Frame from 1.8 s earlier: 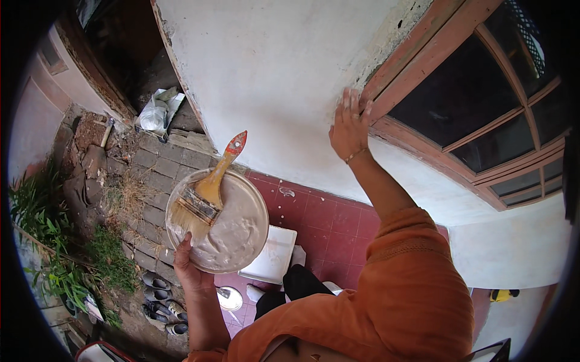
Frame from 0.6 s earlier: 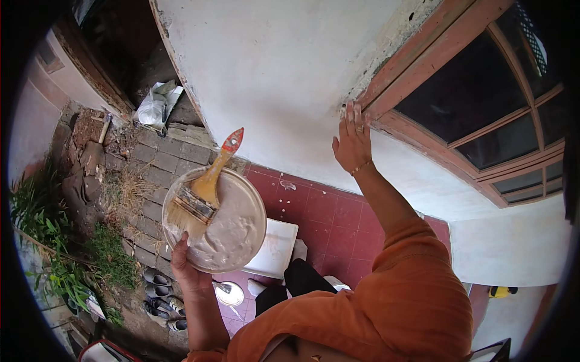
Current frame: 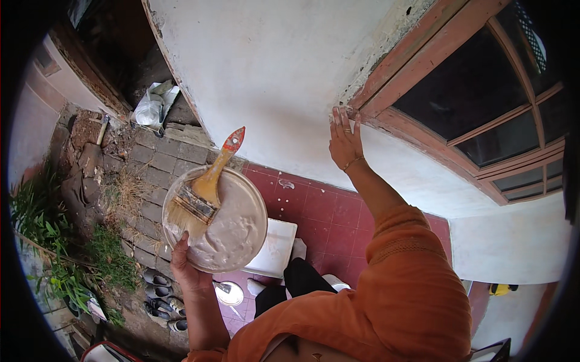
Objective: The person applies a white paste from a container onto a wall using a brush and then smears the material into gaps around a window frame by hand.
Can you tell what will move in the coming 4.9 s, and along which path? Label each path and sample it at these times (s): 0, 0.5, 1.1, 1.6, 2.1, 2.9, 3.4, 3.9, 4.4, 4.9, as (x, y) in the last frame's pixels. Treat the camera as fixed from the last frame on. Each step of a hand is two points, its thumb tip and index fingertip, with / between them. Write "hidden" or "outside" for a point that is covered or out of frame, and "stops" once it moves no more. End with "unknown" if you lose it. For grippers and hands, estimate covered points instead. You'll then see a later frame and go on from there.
round white lid of paste: (215, 219) (216, 218) (211, 219) (206, 219) (209, 219) (214, 218) (217, 206) (233, 206) (257, 191) (250, 191)
wooden paintbrush with red tip: (205, 186) (206, 186) (201, 186) (194, 186) (197, 184) (203, 180) (205, 165) (226, 163) (252, 147) (241, 152)
right hand: (333, 135)/(334, 116) (326, 136)/(330, 114) (355, 66)/(374, 44) (381, 39)/(406, 16) (371, 57)/(387, 33) (328, 152)/(332, 119) (263, 265)/(273, 207) (353, 184)/(309, 207) (389, 159)/(336, 159) (424, 39)/(414, 22)

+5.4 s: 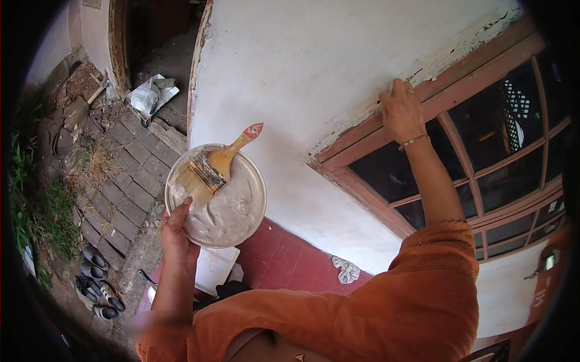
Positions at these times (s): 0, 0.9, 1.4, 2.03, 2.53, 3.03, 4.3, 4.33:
round white lid of paste: (216, 196) (213, 200) (204, 203) (197, 205) stops
wooden paintbrush with red tip: (218, 163) (217, 166) (206, 168) (199, 170) stops
left hand: (187, 201)/(189, 188) (183, 205)/(184, 191) (173, 208)/(179, 195) (167, 210)/(171, 197) unknown
right hand: (389, 103)/(386, 97) (372, 117)/(378, 108) (363, 116)/(378, 100) (350, 121)/(367, 102) (358, 116)/(378, 99) (359, 121)/(374, 103) (382, 77)/(368, 87) (383, 76)/(369, 87)

